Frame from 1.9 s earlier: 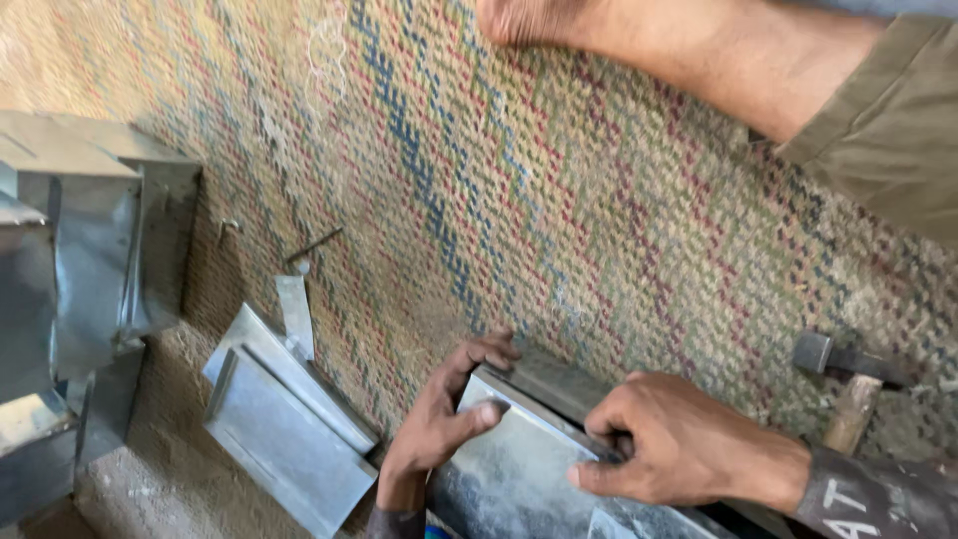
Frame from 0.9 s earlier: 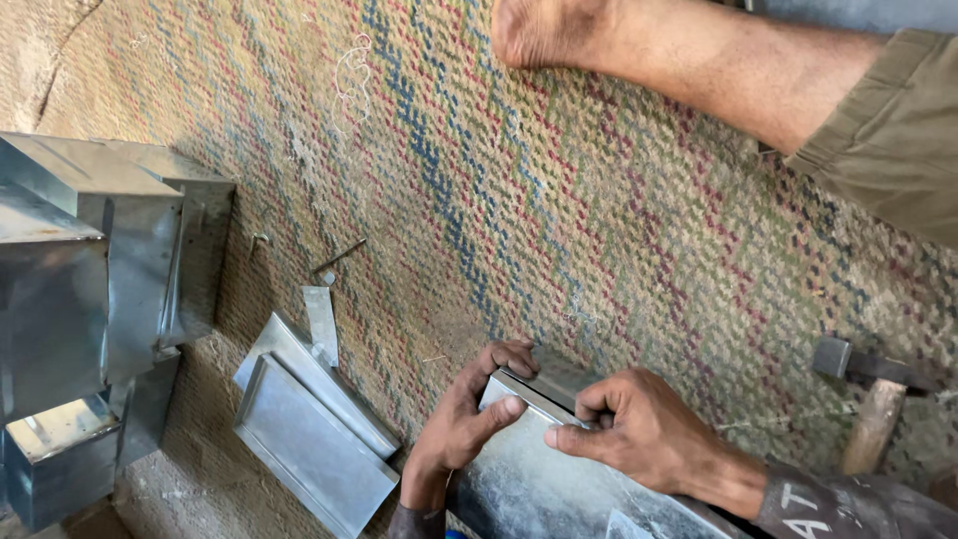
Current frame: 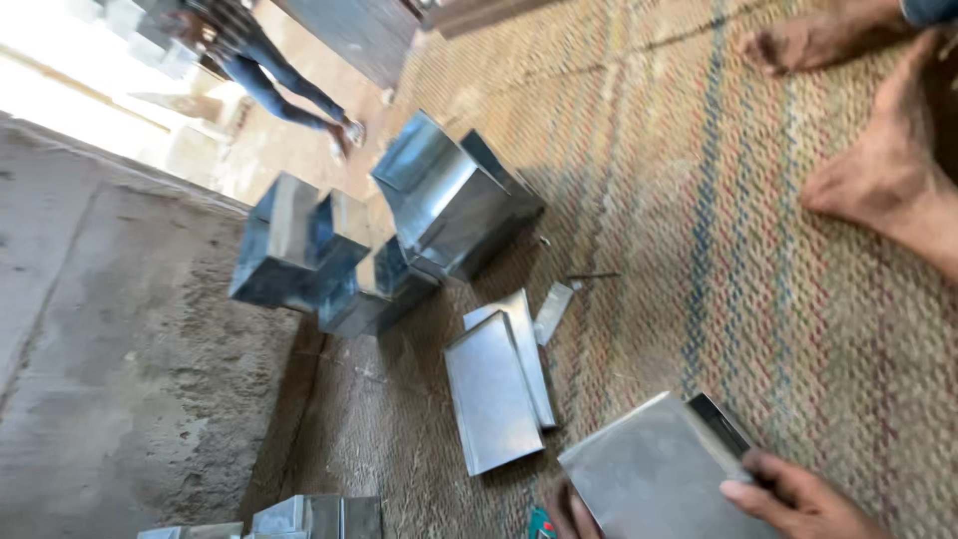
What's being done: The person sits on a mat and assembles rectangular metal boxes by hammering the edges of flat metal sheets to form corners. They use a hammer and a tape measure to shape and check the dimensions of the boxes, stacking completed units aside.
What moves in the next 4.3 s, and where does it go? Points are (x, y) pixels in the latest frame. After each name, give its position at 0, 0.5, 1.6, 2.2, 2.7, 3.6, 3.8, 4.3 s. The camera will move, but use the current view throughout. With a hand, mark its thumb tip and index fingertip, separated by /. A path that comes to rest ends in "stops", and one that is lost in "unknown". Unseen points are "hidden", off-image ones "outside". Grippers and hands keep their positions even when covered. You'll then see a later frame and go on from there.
shallow rectangular metal lid: (666, 487) outside (816, 474) (772, 513) (731, 440) (736, 410) (737, 415) (734, 421)
open rectangular metal box: (709, 431) (730, 526) (596, 440) stops
wooden-handled hammer: outside outside outside outside outside (799, 426) (812, 433) (824, 473)
left hand: (563, 449)/(547, 431) (640, 500)/(612, 466) (746, 513)/(685, 479) (754, 469)/(705, 434) (717, 483)/(670, 393) (751, 462)/(694, 371) (747, 456)/(688, 373) (734, 462)/(675, 372)
right hand: (740, 480)/(753, 465) outside outside outside (887, 321)/(882, 293) (839, 267)/(825, 224) (842, 251)/(827, 204) (839, 244)/(817, 188)

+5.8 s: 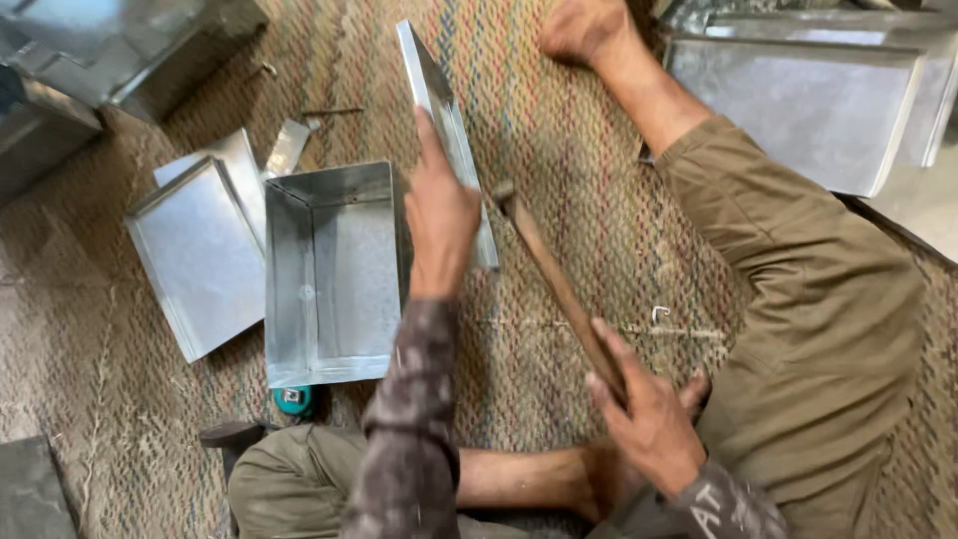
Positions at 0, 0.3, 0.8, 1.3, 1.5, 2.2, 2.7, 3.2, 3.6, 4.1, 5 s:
shallow rectangular metal lid: (449, 142) (446, 127) (448, 122) (449, 123) (452, 123) (448, 124) (455, 144) (499, 228) (525, 219) (532, 201) (441, 251)
wooden-handled hammer: (558, 287) (560, 273) (550, 308) (535, 288) (529, 279) (540, 315) (584, 277) (649, 277) (637, 283) (669, 254) (490, 244)
left hand: (456, 188)/(407, 114) (446, 167)/(399, 89) (452, 161)/(408, 88) (457, 153)/(409, 80) (454, 159)/(411, 82) (448, 164)/(403, 86) (434, 172)/(394, 93) (528, 238)/(559, 214) (528, 201)/(550, 191) (506, 178)/(508, 163) (430, 241)/(372, 176)
right hand: (598, 384)/(608, 330) (598, 377)/(605, 334) (607, 406)/(597, 361) unknown

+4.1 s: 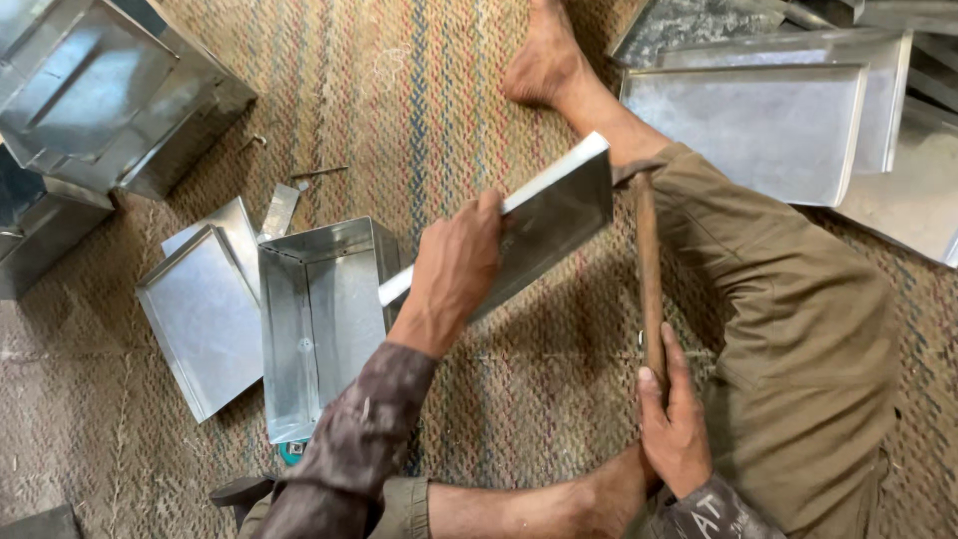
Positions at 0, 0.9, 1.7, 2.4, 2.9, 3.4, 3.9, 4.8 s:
shallow rectangular metal lid: (509, 240) (428, 295) (431, 299) (429, 284) (429, 266) (422, 242) (421, 238) (396, 217)
wooden-handled hammer: (650, 277) (472, 288) (479, 294) (491, 308) (496, 320) (498, 318) (505, 336) (500, 309)
left hand: (481, 221)/(483, 207) (417, 287)/(356, 232) (412, 284)/(354, 223) (414, 280)/(358, 222) (425, 257)/(362, 204) (427, 241)/(365, 193) (418, 237)/(363, 186) (382, 209)/(326, 154)
right hand: (645, 373)/(666, 329) (523, 364)/(508, 311) (522, 362)/(508, 315) (554, 391)/(538, 346) (556, 400)/(540, 348) (562, 398)/(555, 356) (582, 398)/(580, 358) (565, 413)/(552, 362)

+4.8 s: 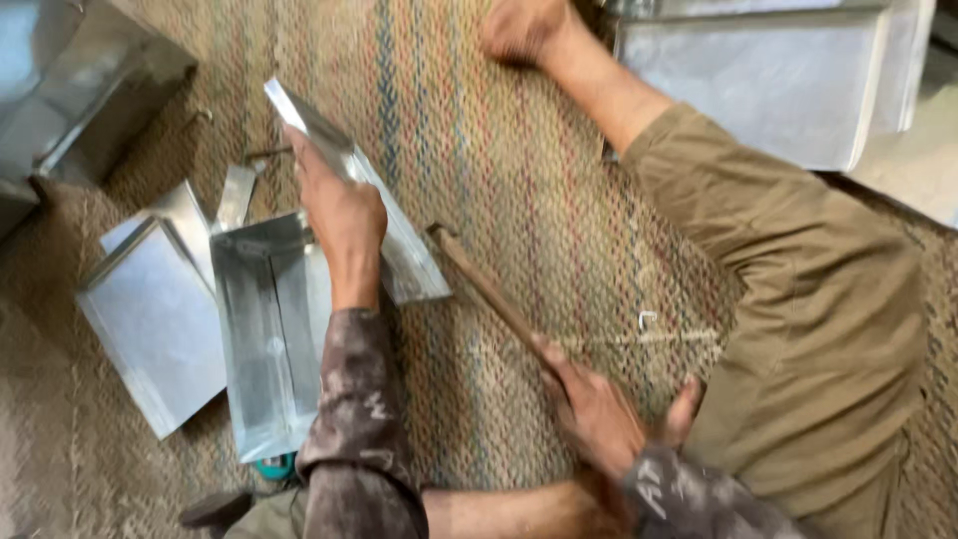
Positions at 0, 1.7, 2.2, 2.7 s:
shallow rectangular metal lid: (367, 195) (366, 195) (408, 231) (451, 359)
wooden-handled hammer: (491, 296) (496, 338) (503, 279) (503, 279)
left hand: (350, 186)/(279, 124) (347, 193)/(282, 134) (347, 217)/(284, 153) (369, 344)/(384, 309)
right hand: (560, 397)/(545, 346) (593, 417)/(571, 369) unknown

